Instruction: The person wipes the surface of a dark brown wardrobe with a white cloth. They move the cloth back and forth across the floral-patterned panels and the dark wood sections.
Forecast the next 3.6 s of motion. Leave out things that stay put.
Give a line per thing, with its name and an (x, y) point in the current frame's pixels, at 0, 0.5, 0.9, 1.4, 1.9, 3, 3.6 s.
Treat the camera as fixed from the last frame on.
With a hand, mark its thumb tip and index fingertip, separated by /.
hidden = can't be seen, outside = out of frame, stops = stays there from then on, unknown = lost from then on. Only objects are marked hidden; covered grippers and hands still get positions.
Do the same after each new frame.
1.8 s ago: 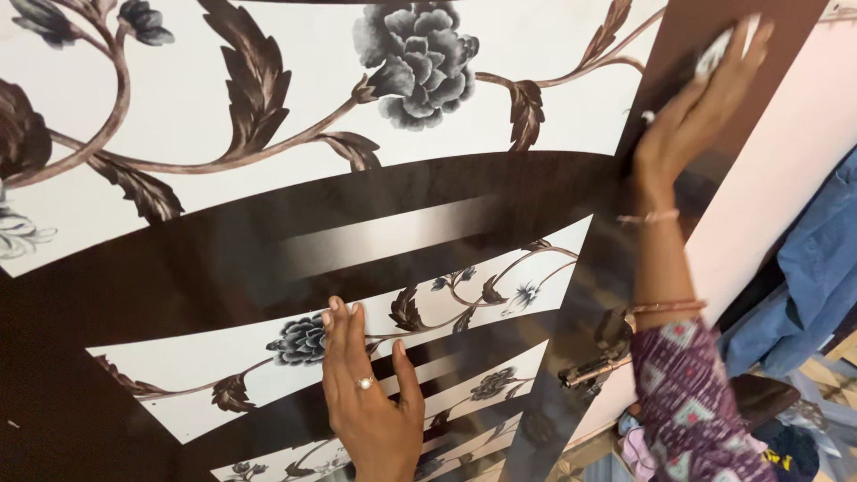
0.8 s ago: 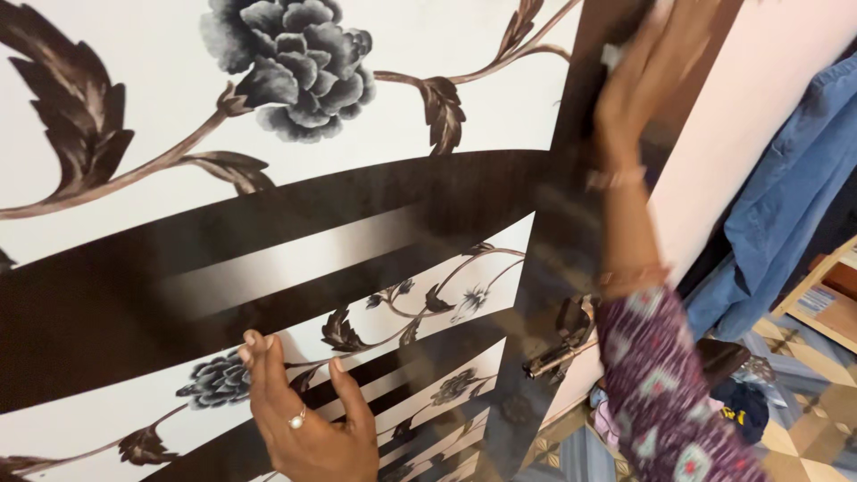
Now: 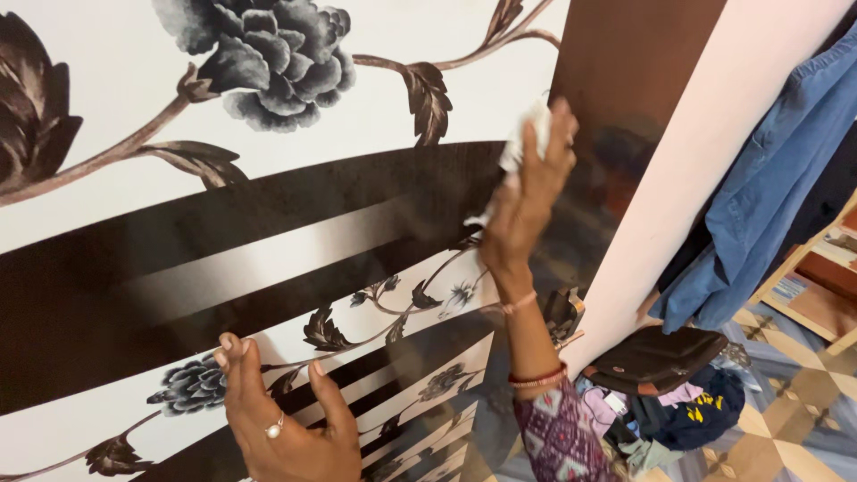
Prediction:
white cloth: (525, 150) (514, 331) (464, 286) (446, 361) (474, 364) (518, 271) (576, 254)
right hand: (520, 178)/(538, 122) (518, 325)/(542, 313) (467, 303)/(480, 262) (429, 379)/(454, 352) (454, 384)/(463, 362) (501, 292)/(531, 266) (583, 244)/(604, 228)

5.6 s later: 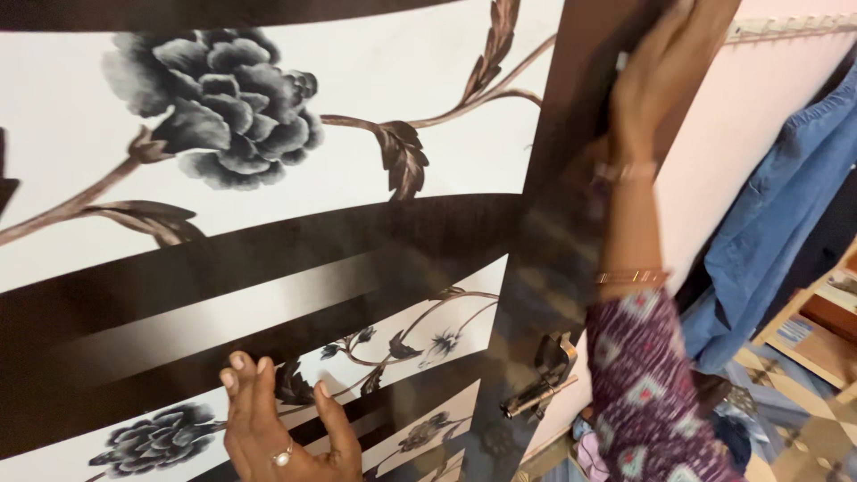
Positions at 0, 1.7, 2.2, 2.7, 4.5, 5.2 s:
white cloth: (643, 40) hidden (385, 377) hidden hidden outside
left hand: (316, 386)/(263, 365) (283, 420)/(216, 389) (283, 418)/(216, 388) (275, 431)/(204, 409) outside outside

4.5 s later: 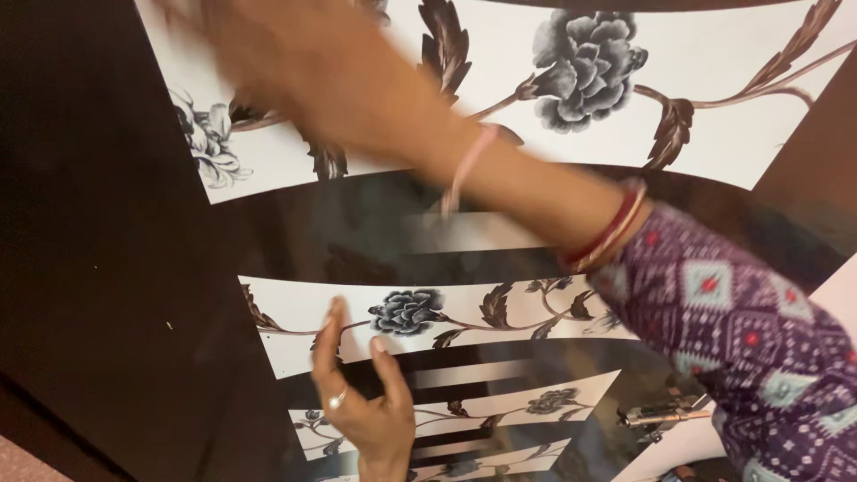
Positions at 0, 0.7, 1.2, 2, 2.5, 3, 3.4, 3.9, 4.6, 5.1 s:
white cloth: hidden (396, 130) (400, 363) (429, 419) (592, 191) (549, 320) (687, 271) (644, 328) (481, 378) (559, 400)
left hand: (374, 340)/(333, 317) (318, 365)/(265, 357) (326, 371)/(282, 354) (386, 357)/(356, 313) (405, 342)/(375, 307) (410, 342)/(381, 312) (426, 334)/(398, 303) (459, 332)/(439, 301) (451, 331)/(431, 301) (456, 334)/(438, 299)
right hand: (257, 71)/outside (389, 177)/(371, 130) (414, 385)/(367, 380) (446, 429)/(412, 423) (590, 214)/(583, 182) (558, 331)/(531, 313) (655, 279)/(683, 259) (630, 332)/(650, 308) (461, 399)/(464, 370) (529, 406)/(556, 386)

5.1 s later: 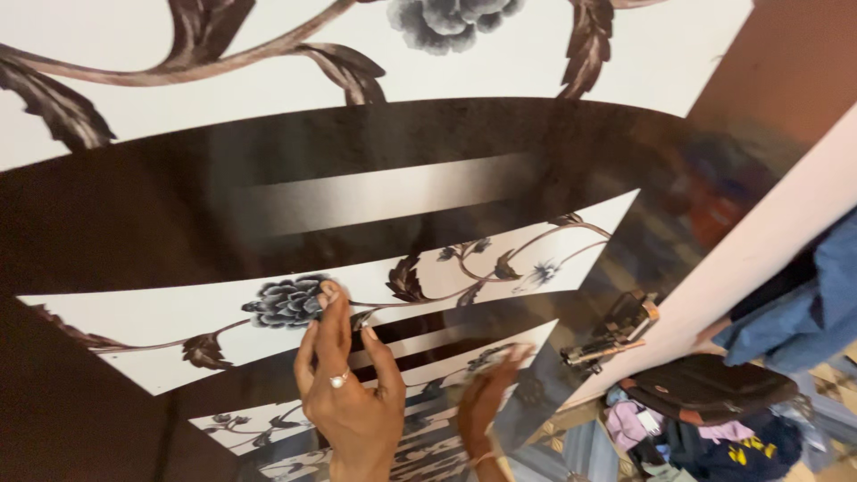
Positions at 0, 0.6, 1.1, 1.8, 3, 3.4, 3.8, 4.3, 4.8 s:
white cloth: (509, 359) (543, 335) (618, 313) (649, 289) hidden (598, 211) (563, 235) (517, 266) outside
left hand: (362, 331)/(331, 294) (363, 324)/(330, 292) (541, 348)/(532, 301) (589, 272)/(592, 219) (616, 271)/(614, 228) (633, 253)/(639, 202) (615, 276)/(608, 227) (520, 308)/(485, 269) (490, 332)/(447, 297)
right hand: (479, 369)/(505, 346) (518, 346)/(530, 330) (606, 318)/(636, 304) (653, 291)/(683, 270) unknown

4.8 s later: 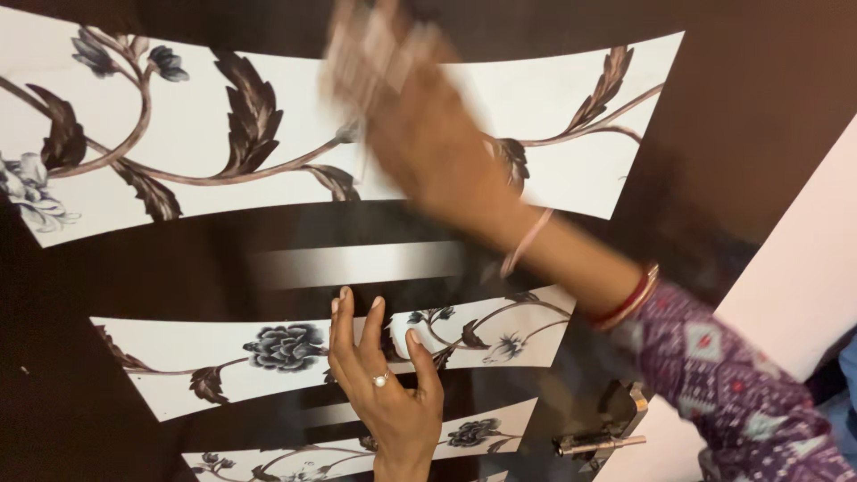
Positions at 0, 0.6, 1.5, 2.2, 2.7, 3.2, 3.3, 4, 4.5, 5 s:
white cloth: (364, 64) (298, 40) (282, 176) (298, 47) (463, 61) (479, 188) (526, 222) (353, 86) (501, 53) (238, 39)
left hand: (409, 331)/(377, 301) (341, 339)/(300, 312) (337, 264)/(304, 186) (395, 66)/outside (488, 190)/(518, 140) (486, 216)/(496, 158) (510, 237)/(544, 191) (371, 121)/(338, 67) (507, 117)/(515, 45) (232, 46)/outside
right hand: (393, 135)/(363, 89) (290, 83)/(267, 36) (311, 221)/(306, 136) (612, 291)/(624, 243) (538, 350)/(570, 307) (535, 347)/(568, 304) (533, 345)/(565, 302) (521, 345)/(556, 299) (524, 347)/(555, 300) (514, 348)/(553, 300)

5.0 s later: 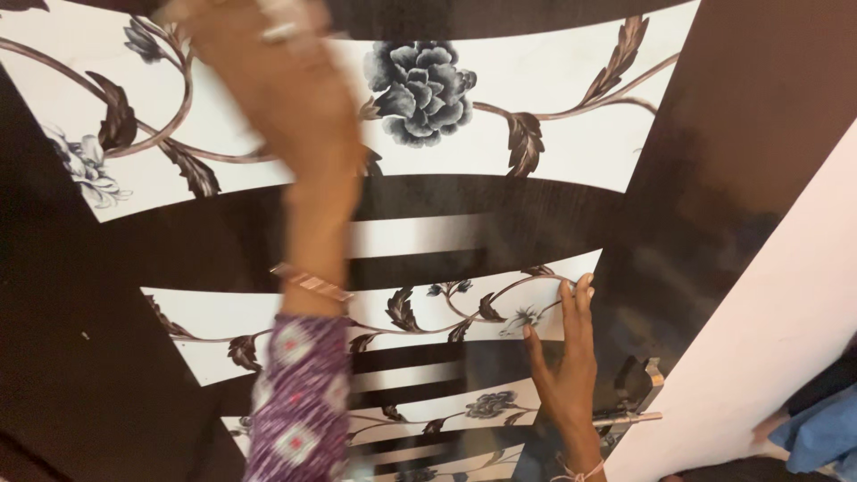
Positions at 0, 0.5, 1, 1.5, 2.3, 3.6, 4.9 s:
white cloth: (261, 24) (685, 181) (155, 185) (580, 224) (316, 298) (250, 348) (264, 384)
left hand: (256, 31)/outside (634, 131)/(673, 70) (205, 185)/(135, 158) (572, 251)/(581, 201) (342, 299)/(293, 282) (245, 332)/(194, 343) (263, 370)/(218, 385)
right hand: (527, 326)/(567, 280) (533, 328)/(568, 285) (526, 328)/(562, 279) (536, 333)/(560, 287) (508, 331)/(561, 280) (519, 336)/(561, 284) (521, 337)/(566, 284)

